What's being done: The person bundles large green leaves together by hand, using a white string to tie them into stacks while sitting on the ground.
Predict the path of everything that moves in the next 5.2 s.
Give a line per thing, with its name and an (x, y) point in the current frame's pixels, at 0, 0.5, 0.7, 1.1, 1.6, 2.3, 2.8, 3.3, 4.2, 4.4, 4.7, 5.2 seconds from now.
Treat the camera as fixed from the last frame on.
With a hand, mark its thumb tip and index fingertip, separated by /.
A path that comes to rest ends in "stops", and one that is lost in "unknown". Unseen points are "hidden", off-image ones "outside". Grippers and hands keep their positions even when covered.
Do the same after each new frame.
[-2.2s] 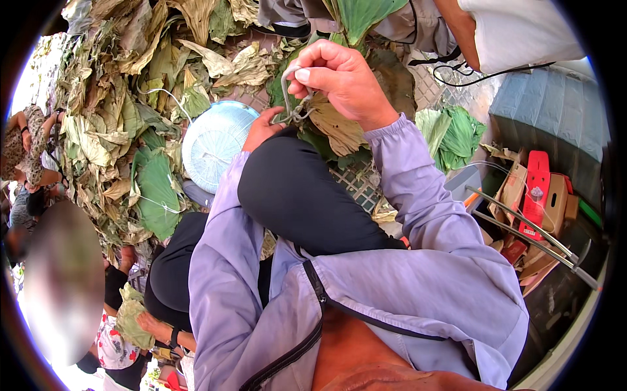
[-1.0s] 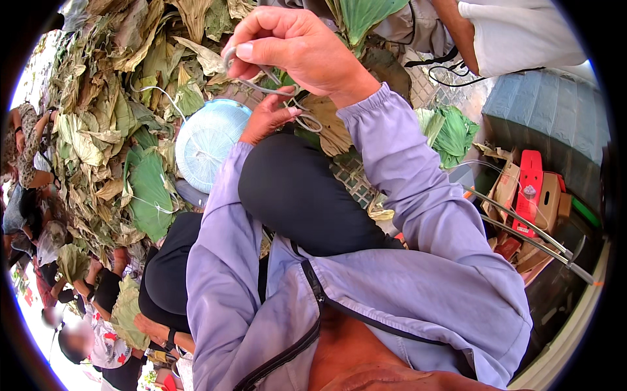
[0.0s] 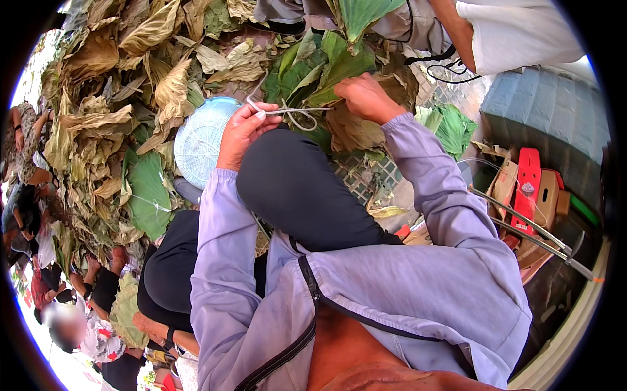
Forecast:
short white string: hidden (307, 92) (314, 81) (330, 91) (369, 103) (447, 195) (445, 235) (220, 58) hidden hidden hidden hidden
large brown leaf: (364, 115) (387, 120) (391, 117) (407, 118) (439, 139) (451, 167) (460, 188) (497, 154) (461, 203) (458, 216) (463, 189) (462, 157)
large green leaf: hidden hidden hidden hidden hidden hidden (442, 179) (443, 189) (444, 212) (440, 217) (416, 213) (131, 127)
left hand: (262, 112)/(270, 106) (268, 115)/(274, 105) (263, 115)/(269, 102) (306, 116)/(304, 91) (356, 130)/(358, 95) (395, 174)/(407, 145) (413, 169)/(415, 159) (229, 65)/(245, 64) (444, 219)/(469, 191) (446, 219)/(474, 196) (443, 195)/(437, 180) (80, 245)/(73, 217)
right hand: (351, 98)/(347, 97) (375, 98)/(368, 92) (381, 95)/(374, 86) (406, 95)/(396, 88) (452, 115)/(449, 108) (495, 179)/(499, 175) (516, 206)/(522, 207) (554, 169)/(561, 164) (500, 206)/(507, 205) (491, 217)/(495, 216) (513, 182)/(520, 177) (545, 167)/(555, 147)

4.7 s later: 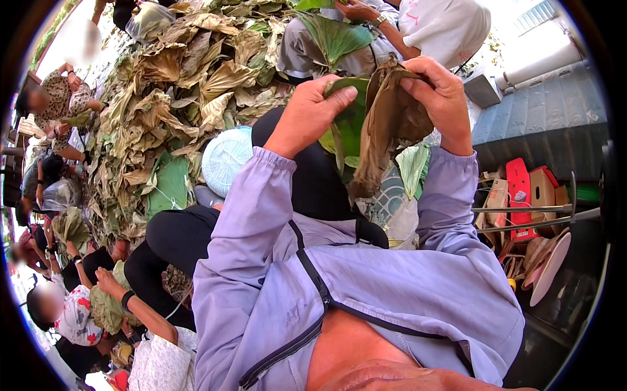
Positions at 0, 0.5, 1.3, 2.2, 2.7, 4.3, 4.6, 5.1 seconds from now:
large brown leaf: (392, 117) (390, 106) (192, 54) hidden hidden hidden hidden hidden
large green leaf: (348, 115) (211, 72) (173, 148) (212, 154) (222, 163) (237, 158) (207, 139) (233, 158)
left hand: (353, 92)/(354, 94) (141, 118)/(146, 105) (145, 176)/(148, 167) (220, 194)/(215, 180) (227, 184)/(223, 171) (227, 175)/(226, 169) (218, 167)/(216, 164) (240, 183)/(239, 184)
right hand: (405, 82)/(406, 75) (429, 69)/(427, 54) outside (230, 152)/(226, 146) (243, 150)/(232, 138) (254, 117)/(256, 116) (241, 122)/(242, 119) (257, 145)/(259, 142)

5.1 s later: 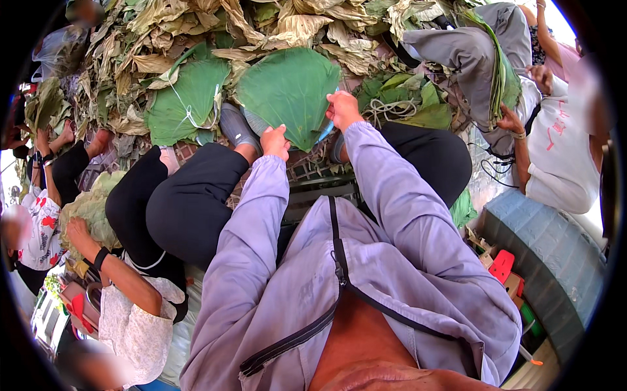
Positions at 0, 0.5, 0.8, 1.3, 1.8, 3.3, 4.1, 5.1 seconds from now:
large green leaf: (289, 93) (286, 88) (290, 87) (285, 90) (291, 87) (292, 82) (292, 93) (300, 82)
left hand: (282, 125)/(281, 124) (278, 118)/(276, 123) (284, 123)/(282, 125) (278, 123)/(275, 125) (281, 121)/(280, 123) (280, 119)/(281, 120) (285, 133)/(283, 134) (296, 39)/(279, 35)
right hand: (327, 95)/(331, 94) (324, 90)/(327, 90) (333, 89)/(336, 87) (329, 119)/(328, 119) (305, 151)/(308, 145) (298, 134)/(308, 137) (294, 160)/(291, 165) (398, 73)/(403, 54)

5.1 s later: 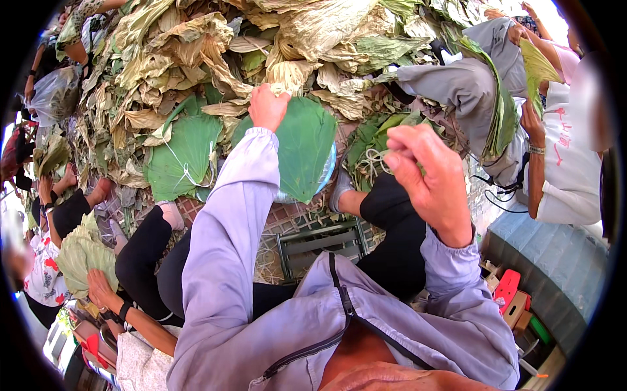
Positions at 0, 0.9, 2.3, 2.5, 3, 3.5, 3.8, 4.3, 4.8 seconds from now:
dried tan leaf: (291, 76) (259, 60) outside outside hidden hidden hidden hidden hidden
left hand: (286, 93)/(269, 89) (236, 59)/(235, 50) outside outside outside (276, 89)/(268, 85) (248, 71)/(243, 69) (274, 86)/(269, 81) (266, 39)/(264, 38)
right hand: (390, 159)/(395, 137) (402, 175)/(409, 153) (381, 177)/(394, 165) (384, 179)/(397, 169) (387, 187)/(397, 175) (391, 187)/(395, 170) (393, 192)/(392, 171) (392, 192)/(393, 172) (388, 186)/(396, 173)

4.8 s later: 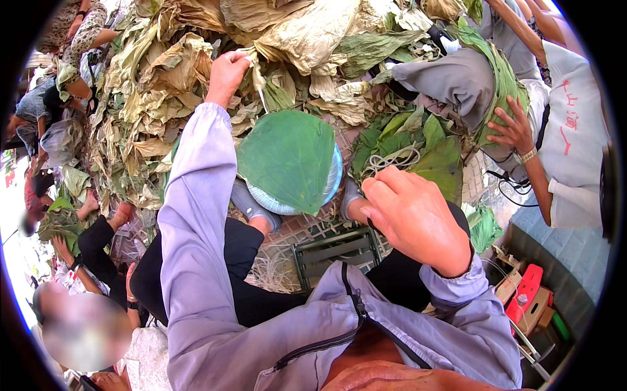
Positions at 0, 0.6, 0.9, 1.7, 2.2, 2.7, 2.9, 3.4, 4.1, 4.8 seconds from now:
withered yellow-green leaf: (269, 83) (226, 6) (265, 44) hidden hidden hidden hidden hidden hidden hidden
crumpled tan leaf: hidden (272, 82) (272, 82) (253, 60) (214, 76) hidden hidden hidden hidden hidden
left hand: (249, 59)/(248, 57) (205, 23)/(208, 17) (243, 38)/(245, 37) (253, 69)/(248, 65) outside (229, 113)/(226, 94) (213, 183)/(212, 161) (253, 233)/(252, 218) (287, 221)/(286, 206) (325, 207)/(324, 200)
right hand: (372, 211)/(379, 197) (373, 209)/(385, 200) (371, 211)/(383, 202) (371, 216)/(375, 198) (366, 216)/(375, 205) (409, 193)/(416, 169) (471, 184)/(469, 176) (409, 187)/(419, 175) (397, 182)/(401, 170) (401, 169)/(399, 160)

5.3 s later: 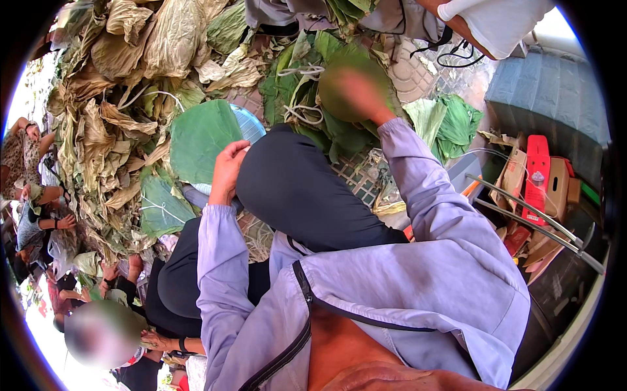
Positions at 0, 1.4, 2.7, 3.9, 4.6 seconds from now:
long white string: (304, 98) (291, 75) (307, 69) (297, 23) (284, 81)
left hand: (248, 148)/(250, 144) (239, 98)/(240, 99) (295, 91)/(302, 70) outside (272, 85)/(275, 73)
right hand: (341, 88)/(338, 79) (320, 91)/(329, 86) (313, 92)/(310, 89) (305, 104)/(304, 89) (300, 99)/(305, 99)

